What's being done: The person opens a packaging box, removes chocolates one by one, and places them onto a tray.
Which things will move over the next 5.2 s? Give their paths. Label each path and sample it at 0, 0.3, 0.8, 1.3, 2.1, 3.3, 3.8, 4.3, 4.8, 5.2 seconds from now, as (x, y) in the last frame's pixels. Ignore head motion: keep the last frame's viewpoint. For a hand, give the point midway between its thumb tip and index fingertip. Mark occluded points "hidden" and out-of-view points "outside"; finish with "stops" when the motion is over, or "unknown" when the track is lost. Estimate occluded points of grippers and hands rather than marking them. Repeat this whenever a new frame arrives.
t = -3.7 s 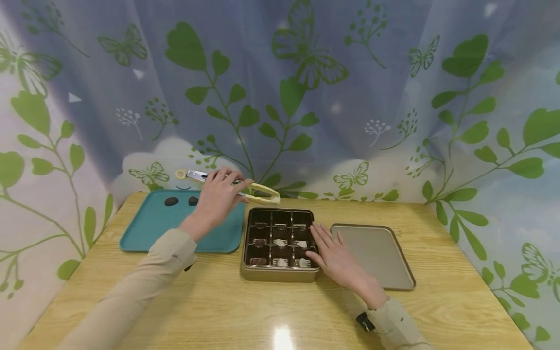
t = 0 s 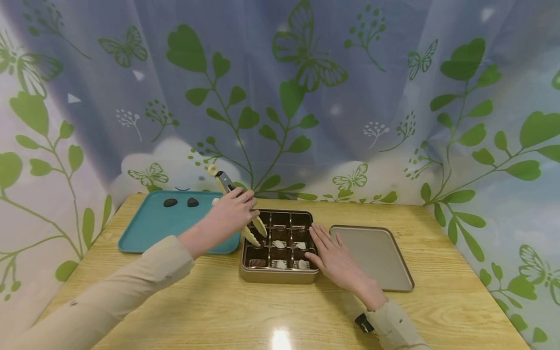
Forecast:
yellow-tipped tongs: (238, 205) (245, 207) (242, 210) (217, 210) (188, 199) (200, 189) (190, 199) (209, 205) (248, 202) (261, 204)
brown heart-shaped chocolate: (259, 244) (259, 244) (262, 242) (262, 232) (243, 202) (236, 201) stops
left hand: (252, 215) (255, 215) (255, 216) (242, 217) (216, 198) (222, 192) (216, 197) (237, 206) (267, 213) (274, 215)

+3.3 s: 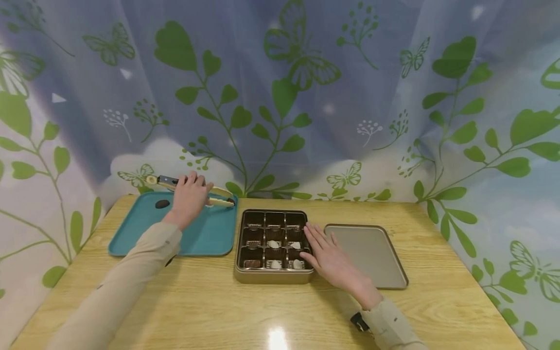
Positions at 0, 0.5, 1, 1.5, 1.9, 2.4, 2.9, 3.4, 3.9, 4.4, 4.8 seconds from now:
yellow-tipped tongs: (193, 190) (182, 201) (202, 206) (242, 203) (255, 204) (267, 207) (260, 209) (255, 204) (215, 211) (165, 215) (114, 213)
oval white chocolate: (273, 244) (273, 244) (273, 244) (273, 244) (273, 244) (273, 244) (275, 243) (277, 237) (264, 228) (223, 220) (178, 213)
left hand: (216, 192) (209, 198) (231, 207) (261, 214) (268, 215) (275, 217) (272, 218) (268, 215) (239, 214) (196, 214) (152, 210)

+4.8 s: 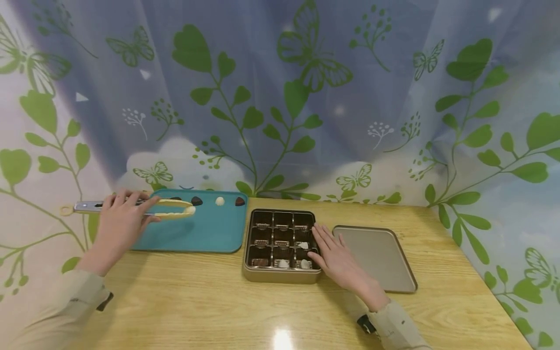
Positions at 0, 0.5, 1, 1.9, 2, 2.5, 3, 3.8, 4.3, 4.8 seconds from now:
yellow-tipped tongs: (130, 208) (120, 201) (121, 200) (182, 197) (193, 195) (249, 196) (282, 204) (293, 211) (276, 208) (252, 202)
oval white chocolate: (190, 210) (170, 213) stops
teardrop white chocolate: (303, 245) (303, 245) (303, 245) (303, 245) (303, 245) (303, 245) (303, 245) (306, 245) (305, 239) (293, 225)
left hand: (165, 206) (156, 203) (158, 201) (214, 200) (225, 198) (273, 203) (295, 213) (302, 219) (291, 218) (273, 208)

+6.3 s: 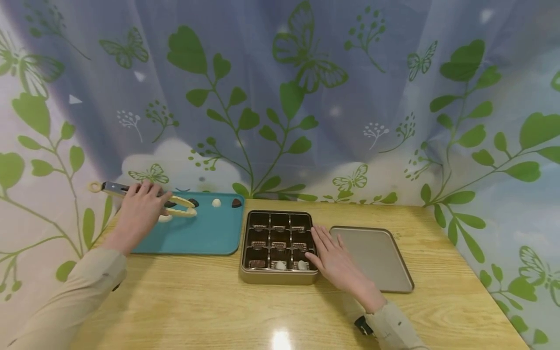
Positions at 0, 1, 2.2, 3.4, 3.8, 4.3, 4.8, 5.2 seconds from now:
yellow-tipped tongs: (145, 197) (151, 202) (215, 229) (225, 228) (212, 232) (187, 214) (160, 198) (163, 193)
rectangular brown chocolate: (257, 263) (257, 263) (257, 263) (261, 256) (258, 253) (248, 227) (214, 210) (204, 212)
left hand: (177, 201) (186, 203) (242, 237) (248, 236) (240, 238) (220, 216) (193, 198) (191, 201)

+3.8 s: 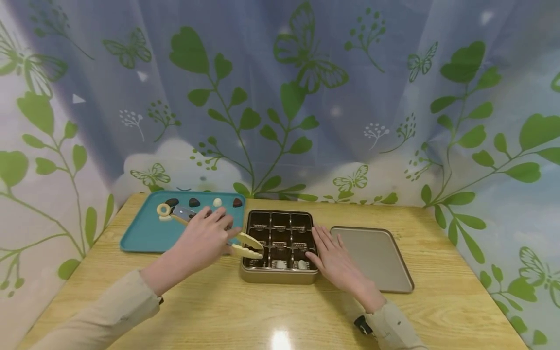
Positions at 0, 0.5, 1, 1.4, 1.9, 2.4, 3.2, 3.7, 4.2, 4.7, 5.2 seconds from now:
yellow-tipped tongs: (213, 230) (188, 212) (161, 197) (165, 192) (185, 195) (181, 194) (206, 207) (243, 219) (265, 224) (273, 225) (263, 224)
rectangular brown chocolate: (259, 252) (248, 226) (215, 209) (205, 211) (216, 214) stops
left hand: (240, 237) (221, 215) (194, 197) (193, 200) (205, 204) (205, 203) (235, 211) (265, 229) (277, 233) (282, 236) (276, 234)

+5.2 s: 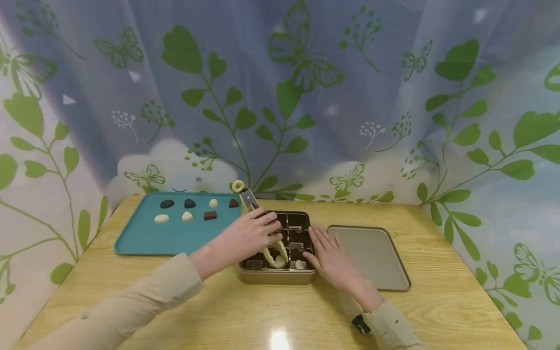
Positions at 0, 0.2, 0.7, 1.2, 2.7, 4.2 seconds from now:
yellow-tipped tongs: (260, 225) (252, 221) (216, 216) (185, 202) (189, 205) (290, 224)
shell-shaped white chocolate: (280, 262) (280, 257) (267, 237) (240, 209) (231, 214) (231, 214)
left hand: (273, 235) (267, 235) (242, 223) (213, 201) (220, 205) (300, 233)

